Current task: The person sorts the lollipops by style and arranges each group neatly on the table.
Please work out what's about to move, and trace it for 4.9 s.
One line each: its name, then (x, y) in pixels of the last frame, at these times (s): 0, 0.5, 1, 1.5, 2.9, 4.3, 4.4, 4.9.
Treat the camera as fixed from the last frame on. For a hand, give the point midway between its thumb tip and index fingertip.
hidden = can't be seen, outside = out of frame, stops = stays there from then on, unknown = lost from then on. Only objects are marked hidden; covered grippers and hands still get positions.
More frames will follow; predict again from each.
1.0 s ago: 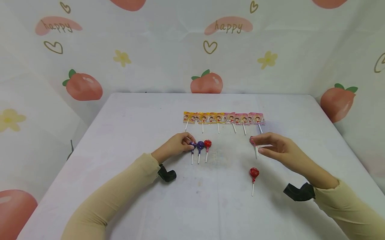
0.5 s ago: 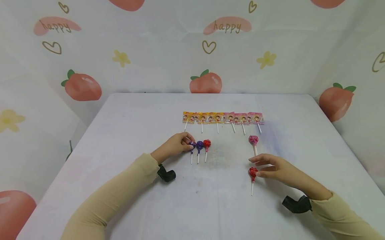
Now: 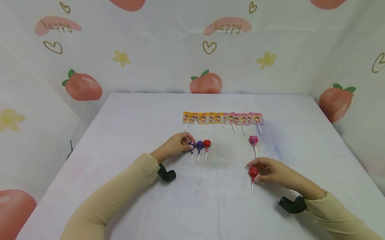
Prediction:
red round lollipop: (253, 175) (251, 167) (231, 133) (217, 142) (215, 145) stops
right hand: (249, 175) (248, 167) (230, 133) (214, 140) (213, 144) (254, 131) (254, 134) (250, 139)

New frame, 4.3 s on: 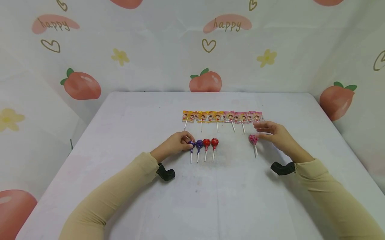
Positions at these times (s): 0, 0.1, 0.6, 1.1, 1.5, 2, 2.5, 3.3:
pink round lollipop: (253, 141) (253, 141) (254, 140) (252, 138) (241, 130) (225, 141) (223, 144) (223, 144)
right hand: (254, 130) (254, 133) (250, 138) (249, 135) (237, 127) (221, 139) (219, 143) (218, 143)

